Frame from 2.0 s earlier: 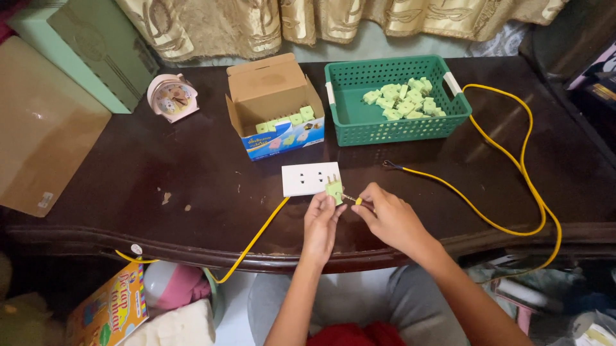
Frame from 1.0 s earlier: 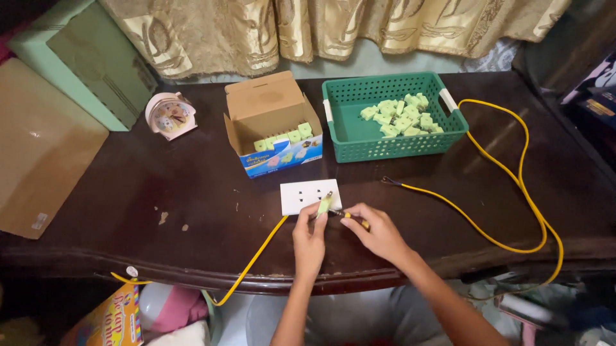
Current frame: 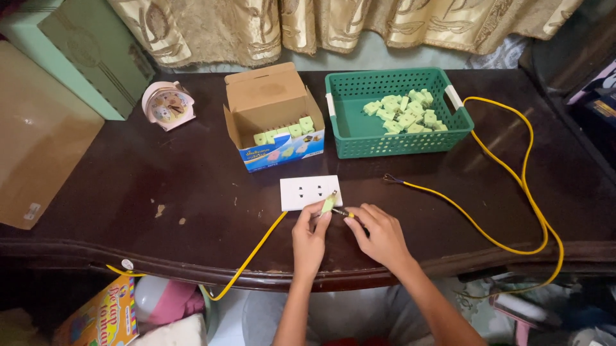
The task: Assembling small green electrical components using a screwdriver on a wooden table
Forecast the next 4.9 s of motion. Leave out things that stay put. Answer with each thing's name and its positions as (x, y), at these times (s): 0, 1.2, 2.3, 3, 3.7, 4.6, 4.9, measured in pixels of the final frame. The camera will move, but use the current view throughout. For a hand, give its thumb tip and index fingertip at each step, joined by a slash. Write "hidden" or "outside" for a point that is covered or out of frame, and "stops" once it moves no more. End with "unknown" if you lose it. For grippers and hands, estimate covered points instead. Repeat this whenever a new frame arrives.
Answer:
small screwdriver with red and yellow handle: (352, 216) (354, 223) (355, 224) (354, 231) (353, 239) stops
right hand: (346, 219)/(346, 213) (345, 228)/(347, 210) (350, 228)/(356, 218) (348, 227)/(352, 232) (350, 223)/(345, 240) (353, 223)/(341, 244) (345, 231)/(346, 240)

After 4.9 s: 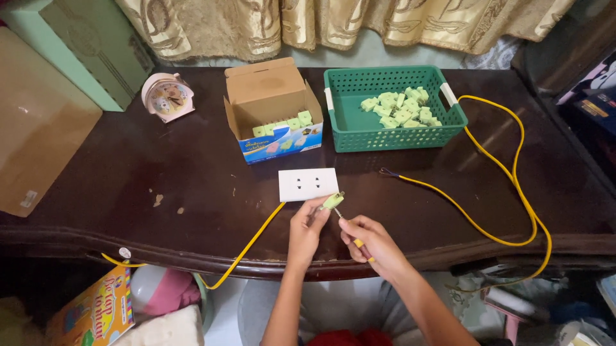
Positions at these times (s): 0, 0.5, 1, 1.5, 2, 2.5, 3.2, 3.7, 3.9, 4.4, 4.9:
light green electrical plug: (333, 201) (332, 201) (331, 201) (329, 201) (312, 198) (302, 166) hidden hidden hidden hidden hidden
small screwdriver with red and yellow handle: (350, 230) (348, 227) (346, 228) (345, 230) (359, 201) (373, 196) (378, 189) stops
left hand: (328, 208)/(331, 195) (325, 208)/(329, 194) (326, 208)/(329, 194) (322, 209)/(326, 196) (307, 202)/(304, 186) (307, 168)/(291, 157) (296, 131)/(292, 120) (296, 129)/(285, 127) (306, 116)/(295, 130) (316, 118)/(295, 126) (319, 121)/(303, 129)
right hand: (343, 220)/(343, 229) (347, 214)/(340, 230) (340, 221)/(338, 232) (345, 212)/(335, 234) (353, 201)/(354, 208) (366, 193)/(363, 199) (370, 188)/(367, 193) stops

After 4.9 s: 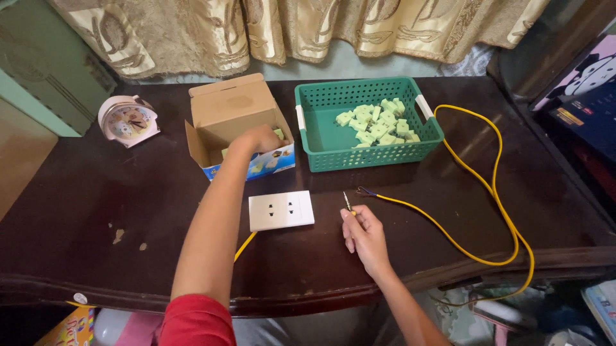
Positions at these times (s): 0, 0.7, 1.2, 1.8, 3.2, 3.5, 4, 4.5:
left hand: (291, 141)/(275, 149) (286, 132)/(280, 139) (266, 136)/(246, 150) (256, 133)/(236, 154) (286, 128)/(263, 147) (296, 110)/(286, 111) (354, 145)/(355, 144) (346, 150)/(337, 145)

